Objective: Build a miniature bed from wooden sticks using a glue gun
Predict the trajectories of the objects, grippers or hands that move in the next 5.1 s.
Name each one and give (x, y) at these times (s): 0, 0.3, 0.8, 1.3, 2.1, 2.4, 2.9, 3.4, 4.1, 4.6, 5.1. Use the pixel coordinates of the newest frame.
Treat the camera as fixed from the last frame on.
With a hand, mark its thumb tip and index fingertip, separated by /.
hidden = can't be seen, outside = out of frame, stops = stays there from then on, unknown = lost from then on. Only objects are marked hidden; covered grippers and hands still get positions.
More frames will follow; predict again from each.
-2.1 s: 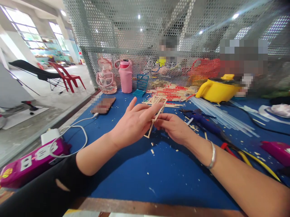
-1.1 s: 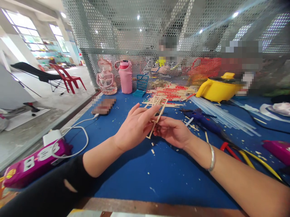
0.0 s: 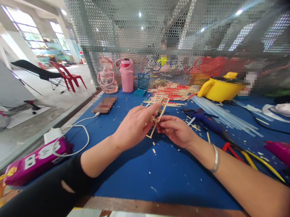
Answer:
miniature wooden stick bed frame: (158, 115) (154, 115) (155, 114) (156, 115) (156, 113) (154, 109) stops
short wooden stick piece: hidden hidden hidden hidden hidden (158, 122) (160, 116) (158, 119) (155, 123) (154, 123) (162, 115)
left hand: (153, 121)/(163, 104) (147, 121)/(143, 109) (148, 125)/(150, 104) (151, 123)/(154, 108) (149, 125)/(143, 104) (143, 122)/(134, 107) (154, 128)/(154, 132) (149, 126)/(150, 130) (158, 125)/(158, 129) (158, 124)/(157, 127) (142, 120)/(144, 129)
right hand: (160, 125)/(155, 122) (157, 125)/(154, 122) (151, 126)/(151, 125) (159, 124)/(156, 123) (161, 124)/(161, 127) (160, 120)/(160, 127) (162, 118)/(160, 120) (158, 122)/(156, 122) (158, 124)/(156, 125) (157, 123)/(155, 124) (163, 116)/(162, 119)

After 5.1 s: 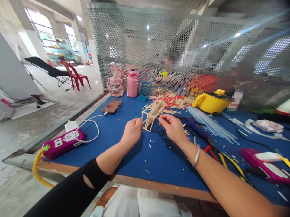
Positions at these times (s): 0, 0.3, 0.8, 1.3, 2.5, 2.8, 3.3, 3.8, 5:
miniature wooden stick bed frame: (153, 114) (154, 112) (151, 111) (162, 115) (162, 115) (162, 115) (162, 117) stops
short wooden stick piece: (159, 118) hidden hidden hidden (166, 121) (166, 122) (165, 121) stops
left hand: (143, 120)/(144, 127) (148, 121)/(149, 111) (138, 112)/(141, 102) (150, 127)/(154, 120) (162, 125)/(164, 124) (162, 125)/(164, 124) (164, 128)/(166, 117) (160, 124)/(167, 108) (159, 123)/(167, 112)
right hand: (160, 119)/(159, 121) (155, 119)/(154, 121) (158, 117)/(157, 119) (186, 103)/(184, 106) (166, 124)/(164, 126) (167, 124)/(163, 125) (169, 122)/(168, 124) (164, 122)/(163, 122) (165, 124)/(163, 122)

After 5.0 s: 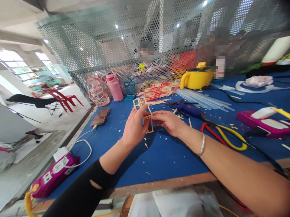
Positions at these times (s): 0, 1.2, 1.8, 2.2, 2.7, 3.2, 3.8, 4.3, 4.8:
blue hot glue gun: (188, 110) (188, 110) (188, 110) (188, 110) (188, 110) (188, 110) (188, 110) (188, 110) (183, 105)
right hand: (151, 118)/(149, 117) (153, 121)/(151, 118) (152, 122)/(152, 118) (151, 120)/(151, 118) (150, 120)/(151, 118) (153, 123)/(151, 118) (156, 124)/(150, 118) (191, 90)/(191, 88) (183, 111)/(180, 104)

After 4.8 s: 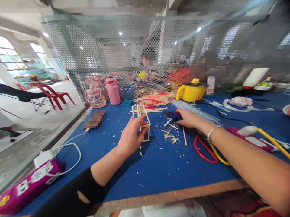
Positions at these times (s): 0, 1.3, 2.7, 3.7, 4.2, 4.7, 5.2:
blue hot glue gun: (178, 116) (188, 127) (172, 135) (176, 136) (176, 137) (170, 138) (170, 138)
right hand: (177, 122)/(175, 114) (181, 140)/(178, 135) (170, 144)/(175, 154) (174, 146)/(174, 144) (173, 147)/(173, 147) (169, 147)/(168, 142) (168, 148)/(167, 144)

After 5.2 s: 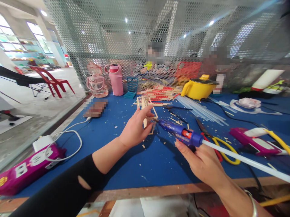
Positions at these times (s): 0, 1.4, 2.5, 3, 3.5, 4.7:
blue hot glue gun: (180, 132) (182, 133) (187, 131) (187, 111) (180, 111) hidden
left hand: (149, 123)/(154, 105) (150, 123)/(154, 105) (151, 122)/(153, 105) (148, 124)/(153, 105) (147, 121)/(150, 114) (147, 113)/(143, 109)
right hand: (176, 142)/(175, 138) (178, 144)/(177, 137) (182, 140)/(180, 135) (192, 115)/(189, 106) (178, 116)/(177, 119) (156, 113)/(151, 108)

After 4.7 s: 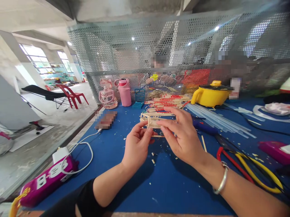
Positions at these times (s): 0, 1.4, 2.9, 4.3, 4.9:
miniature wooden stick bed frame: (156, 124) (153, 123) (155, 130) stops
long thin wooden stick: hidden hidden (193, 96) (166, 117) (166, 118)
left hand: (154, 127)/(150, 122) (146, 123)/(142, 119) (146, 129)/(146, 125) (148, 126)/(147, 125) (147, 126)/(146, 125)

